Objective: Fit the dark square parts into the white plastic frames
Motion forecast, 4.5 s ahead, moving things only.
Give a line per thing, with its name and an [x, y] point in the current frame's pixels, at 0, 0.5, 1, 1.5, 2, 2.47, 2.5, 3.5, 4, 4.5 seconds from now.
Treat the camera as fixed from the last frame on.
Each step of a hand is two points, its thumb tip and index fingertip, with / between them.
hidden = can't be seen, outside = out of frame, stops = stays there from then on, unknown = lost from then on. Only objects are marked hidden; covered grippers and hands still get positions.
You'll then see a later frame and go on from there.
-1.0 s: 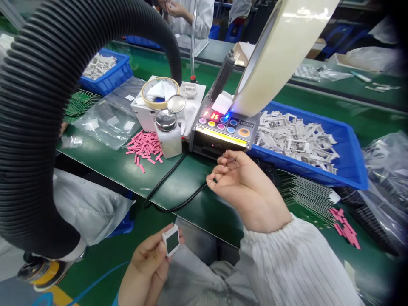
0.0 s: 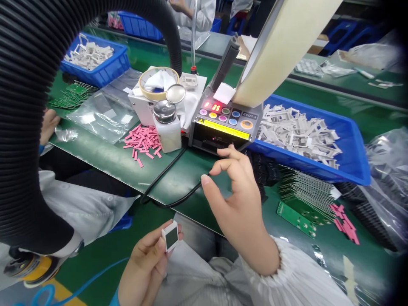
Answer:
white plastic frame with dark screen: [171, 236] [170, 237] [170, 235] [163, 244] [202, 262] [210, 262] [210, 261] [178, 256] [178, 267] hidden
clear tape piece: hidden [215, 145] [214, 144] [308, 223] outside hidden hidden hidden hidden hidden
left hand: [162, 232]/[167, 221] [162, 231]/[166, 221] [163, 233]/[167, 221] [157, 243]/[161, 228] [201, 258]/[197, 238] [207, 261]/[205, 241] [206, 261]/[204, 241] [170, 256]/[175, 237] [169, 269]/[175, 245] unknown
right hand: [206, 176]/[212, 177] [207, 180]/[210, 183] [213, 153]/[217, 151] [311, 238]/[317, 256] outside outside outside/[342, 287] [231, 151]/[222, 148] [210, 153]/[207, 146] [250, 151]/[238, 156]

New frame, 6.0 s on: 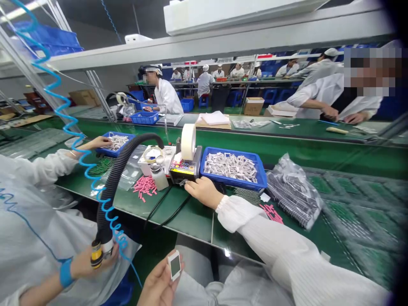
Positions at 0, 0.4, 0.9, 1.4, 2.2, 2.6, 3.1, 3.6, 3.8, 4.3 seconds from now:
white plastic frame with dark screen: [175, 265] [174, 260] [180, 262] [180, 258] [195, 258] [182, 246] [179, 231] [170, 235] [167, 236] [178, 238]
clear tape piece: [183, 183] [196, 212] hidden hidden hidden hidden hidden hidden hidden hidden
clear tape piece: hidden hidden hidden hidden hidden hidden [190, 185] [177, 190] hidden hidden
left hand: [169, 262]/[172, 253] [169, 258]/[170, 250] [176, 259]/[177, 249] [177, 257]/[176, 246] [192, 253]/[195, 243] [179, 245]/[180, 236] [176, 231]/[178, 220] [167, 236]/[168, 223] [165, 238]/[165, 227] [175, 237]/[177, 227]
right hand: [188, 185]/[187, 190] [206, 216]/[202, 217] [194, 185]/[192, 189] [256, 253]/[252, 257] [288, 287]/[282, 285] [194, 181]/[191, 164] [192, 183]/[192, 185] [178, 189]/[183, 197] [249, 305]/[253, 299] [222, 234]/[221, 221]

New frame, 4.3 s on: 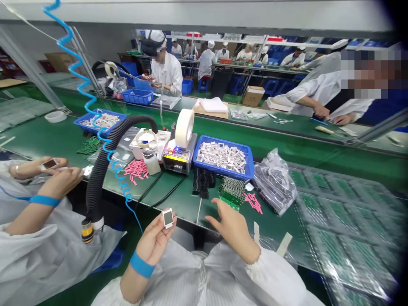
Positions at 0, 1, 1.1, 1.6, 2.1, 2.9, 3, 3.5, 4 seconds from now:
white plastic frame with dark screen: [168, 218] [187, 201] [192, 200] [198, 204] [193, 209] [203, 218] [204, 218] [209, 218] [206, 228]
green circuit board: [230, 202] [230, 202] [230, 202] [230, 202] [230, 202] [230, 202] [230, 202] [216, 220] [214, 225]
left hand: [165, 217]/[167, 209] [186, 202]/[188, 194] [190, 202]/[193, 195] [197, 204]/[195, 195] [193, 207]/[194, 201] [201, 211]/[206, 208] [202, 210]/[207, 210] [210, 211]/[219, 220] [208, 214]/[219, 231]
right hand: [207, 216]/[208, 206] [189, 214]/[191, 221] [195, 207]/[196, 213] [207, 201]/[207, 208] [194, 235]/[193, 206] [237, 208]/[235, 207] [239, 208]/[235, 209] [219, 199]/[213, 202] [214, 204]/[212, 211]

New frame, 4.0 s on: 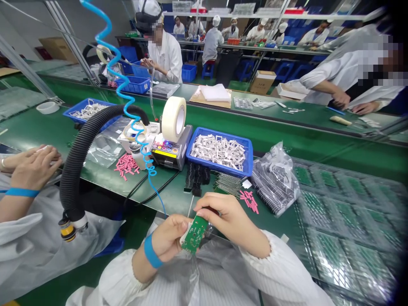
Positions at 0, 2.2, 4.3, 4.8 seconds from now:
white plastic frame: hidden hidden [110, 239] [189, 288]
left hand: [188, 220]/[202, 238] [177, 199]/[183, 196] [110, 234]/[118, 227] [181, 299]/[202, 279]
right hand: [197, 209]/[195, 216] [222, 169]/[226, 169] [96, 260]/[92, 262] [202, 250]/[193, 254]

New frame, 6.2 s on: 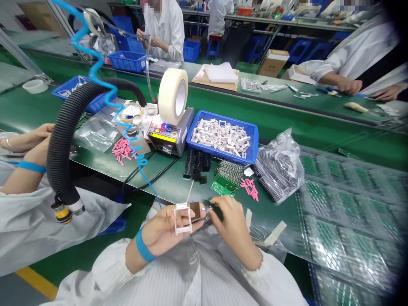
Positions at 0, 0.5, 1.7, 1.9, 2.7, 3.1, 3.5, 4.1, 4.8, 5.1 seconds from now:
white plastic frame: [183, 218] [183, 230] [190, 255] [190, 253] [176, 220] [179, 219] [193, 217] [195, 215] [193, 216] [195, 240]
dark square screen: [198, 211] [200, 221] [199, 223] [199, 223] [192, 210] [201, 207] [194, 218] [195, 215] [193, 216] [195, 239]
white backlight plate: [249, 172] [249, 172] [249, 172] [249, 172] [249, 172] [249, 172] [249, 172] [249, 172] [254, 179] [208, 224]
left hand: [176, 214]/[192, 213] [175, 226]/[196, 228] [184, 273]/[206, 250] [187, 269]/[207, 248] [168, 218]/[190, 215] [173, 217]/[195, 210] [188, 216]/[206, 215] [189, 214]/[203, 206] [187, 216]/[205, 209] [189, 240]/[208, 235]
right hand: [211, 206]/[211, 205] [192, 235]/[196, 211] [209, 213]/[207, 219] [209, 212]/[207, 218] [197, 222]/[198, 196] [202, 208]/[199, 198] [201, 226]/[197, 207] [223, 205]/[226, 178] [260, 175]/[254, 172] [207, 211]/[196, 217]

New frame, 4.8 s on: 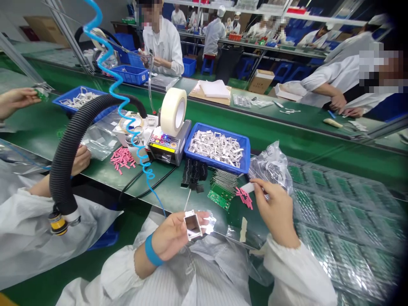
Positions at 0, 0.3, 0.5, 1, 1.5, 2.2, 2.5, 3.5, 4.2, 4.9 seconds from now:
white plastic frame: [193, 224] [195, 248] [190, 241] [176, 219] [182, 235] [189, 224] [188, 219] [195, 223] [184, 222] [177, 216]
dark square screen: [193, 224] [195, 247] [190, 240] [176, 218] [182, 235] hidden hidden hidden hidden hidden
white backlight plate: [247, 188] [207, 232] [199, 222] [185, 208] [198, 230] [192, 225] [193, 221] [196, 223] [183, 222] [176, 216]
pink rubber strip: hidden hidden hidden hidden hidden hidden hidden [249, 203] [192, 221] [186, 221]
left hand: [187, 224]/[203, 218] [189, 247]/[207, 243] [184, 245]/[200, 236] [170, 220]/[183, 212] [175, 234]/[197, 226] [192, 235]/[193, 218] [191, 225]/[192, 210] [191, 222]/[202, 215] [181, 224]/[191, 215] [176, 224]/[175, 195]
right hand: [253, 185]/[247, 181] [205, 220]/[195, 226] [200, 217]/[192, 211] [208, 214]/[206, 220] [203, 227]/[188, 220] [192, 229]/[189, 225] [191, 221]/[184, 216] [249, 201]/[247, 203] [191, 229]/[189, 232] [184, 223]/[184, 217]

